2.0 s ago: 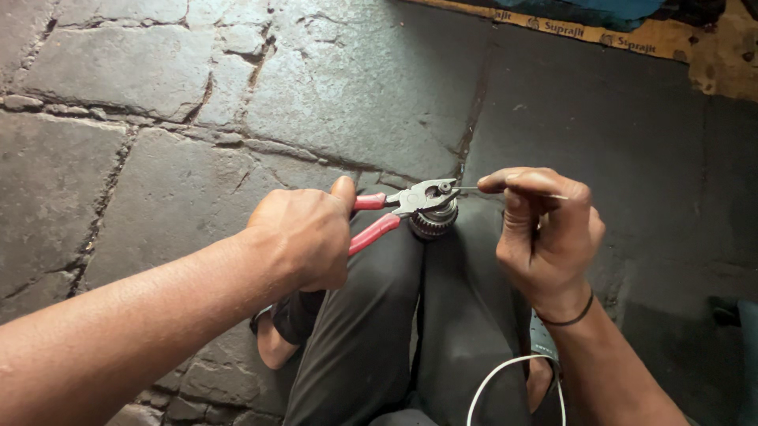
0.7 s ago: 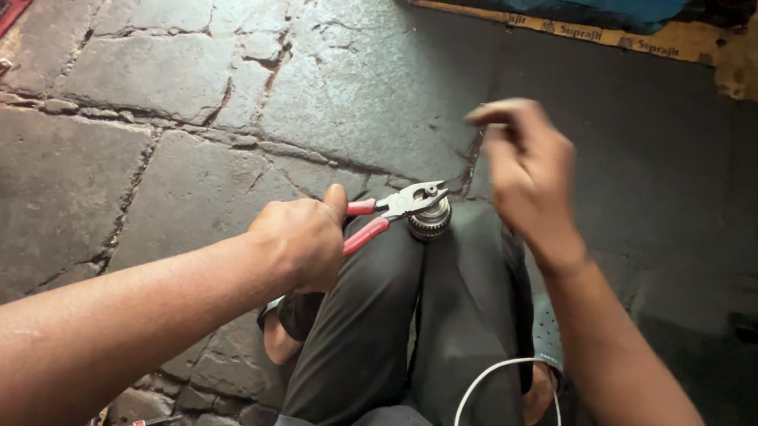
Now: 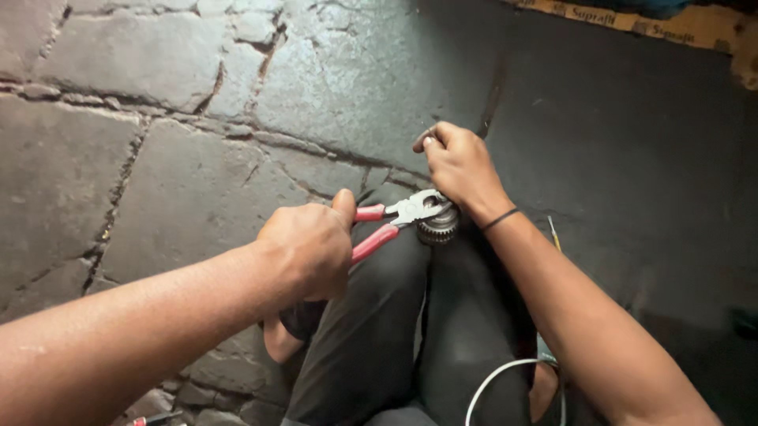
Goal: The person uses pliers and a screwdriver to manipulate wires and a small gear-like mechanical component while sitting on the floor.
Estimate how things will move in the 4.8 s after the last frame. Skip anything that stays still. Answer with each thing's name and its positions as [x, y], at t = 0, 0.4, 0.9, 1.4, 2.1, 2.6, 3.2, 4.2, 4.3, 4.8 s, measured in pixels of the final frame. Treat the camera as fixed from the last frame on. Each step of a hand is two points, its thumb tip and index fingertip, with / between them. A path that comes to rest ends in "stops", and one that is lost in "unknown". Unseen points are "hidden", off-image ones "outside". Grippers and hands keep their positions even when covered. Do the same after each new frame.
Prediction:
thin metal wire: [431, 134] [593, 81] [530, 218] [504, 215] [451, 163] [471, 181] [471, 295] hidden hidden hidden
right hand: [426, 133]/[418, 140] [588, 74]/[545, 55] [563, 204]/[524, 184] [537, 192]/[507, 174] [449, 126]/[439, 146] [491, 138]/[472, 158] [475, 295]/[441, 258] [476, 248]/[468, 211] [473, 251]/[467, 212] [520, 229]/[507, 215]

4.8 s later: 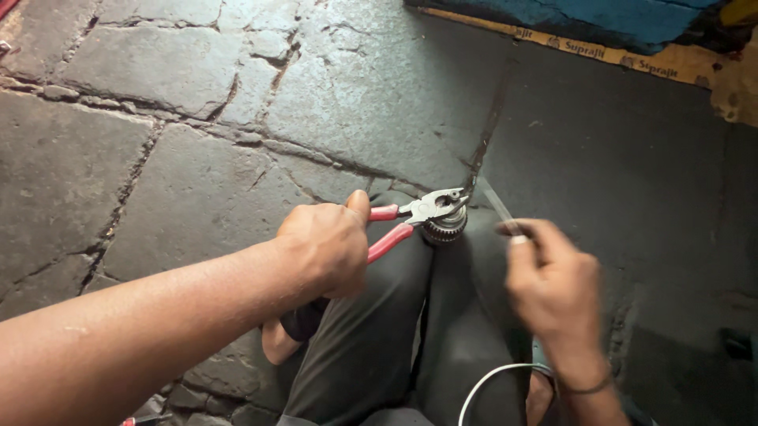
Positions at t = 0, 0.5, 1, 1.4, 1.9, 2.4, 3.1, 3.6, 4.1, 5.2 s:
red-handled pliers: [402, 220] [392, 223] [386, 220] [394, 218] stops
thin metal wire: hidden [532, 265] [533, 284] stops
yellow and green screwdriver: [559, 286] [559, 286] [587, 236] [548, 228] [501, 160] [440, 157] [522, 242] [523, 258] [521, 258] [510, 259]
left hand: [343, 266]/[346, 218] [339, 276]/[338, 223] [333, 277]/[331, 226] [336, 274]/[337, 218] [334, 273]/[338, 217] [327, 276]/[338, 214] [332, 276]/[337, 220] stops
right hand: [521, 242]/[510, 228] [520, 265]/[527, 261] [533, 295]/[549, 286] [547, 265]/[550, 230] [480, 219]/[487, 199] [448, 216]/[436, 196] [527, 276]/[526, 227] [546, 311]/[539, 263] [547, 308]/[535, 260] [530, 312]/[522, 263]

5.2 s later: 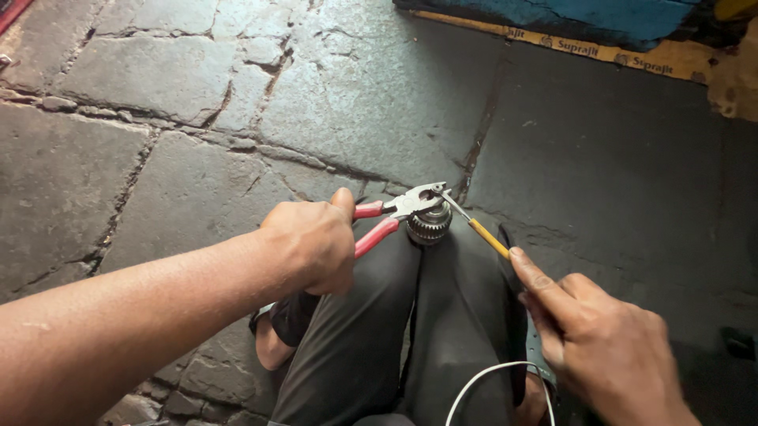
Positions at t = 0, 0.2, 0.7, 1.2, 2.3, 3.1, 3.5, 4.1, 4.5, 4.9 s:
yellow and green screwdriver: [503, 252] [501, 248] [518, 252] [513, 250] [527, 252] [536, 250] [525, 254] [536, 238] [451, 156] [437, 152]
left hand: [324, 272]/[326, 216] [320, 272]/[326, 217] [323, 269]/[327, 217] [322, 265]/[327, 216] [351, 244]/[331, 206] [359, 241]/[337, 202] [330, 244]/[334, 206] [368, 242]/[334, 205] [333, 248]/[332, 205] [329, 252]/[335, 206]
right hand: [527, 308]/[518, 258] [512, 295]/[510, 241] [543, 304]/[538, 264] [540, 302]/[531, 259] [547, 285]/[528, 247] [561, 282]/[538, 240] [560, 298]/[541, 255] [545, 260]/[537, 224] [436, 204]/[456, 191] [434, 198]/[455, 183]

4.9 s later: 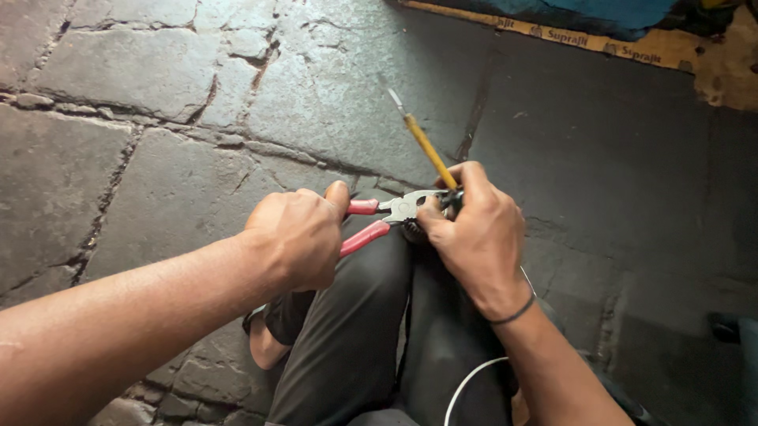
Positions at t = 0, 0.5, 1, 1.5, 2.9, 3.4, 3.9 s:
red-handled pliers: [381, 217] [379, 222] [379, 221] [374, 219] [379, 214] [367, 223] [377, 277]
yellow and green screwdriver: [429, 149] [526, 252] [525, 247] [520, 235] hidden hidden hidden
left hand: [319, 255]/[324, 207] [325, 253]/[321, 212] [319, 258]/[320, 212] [373, 239]/[322, 209] [315, 263]/[320, 209] [329, 267]/[330, 213] [316, 224]/[406, 291]
right hand: [427, 198]/[449, 181] [536, 259]/[547, 261] [535, 263]/[550, 262] [530, 244]/[534, 243] [455, 195]/[468, 130] [352, 217]/[377, 212] [371, 260]/[380, 240]

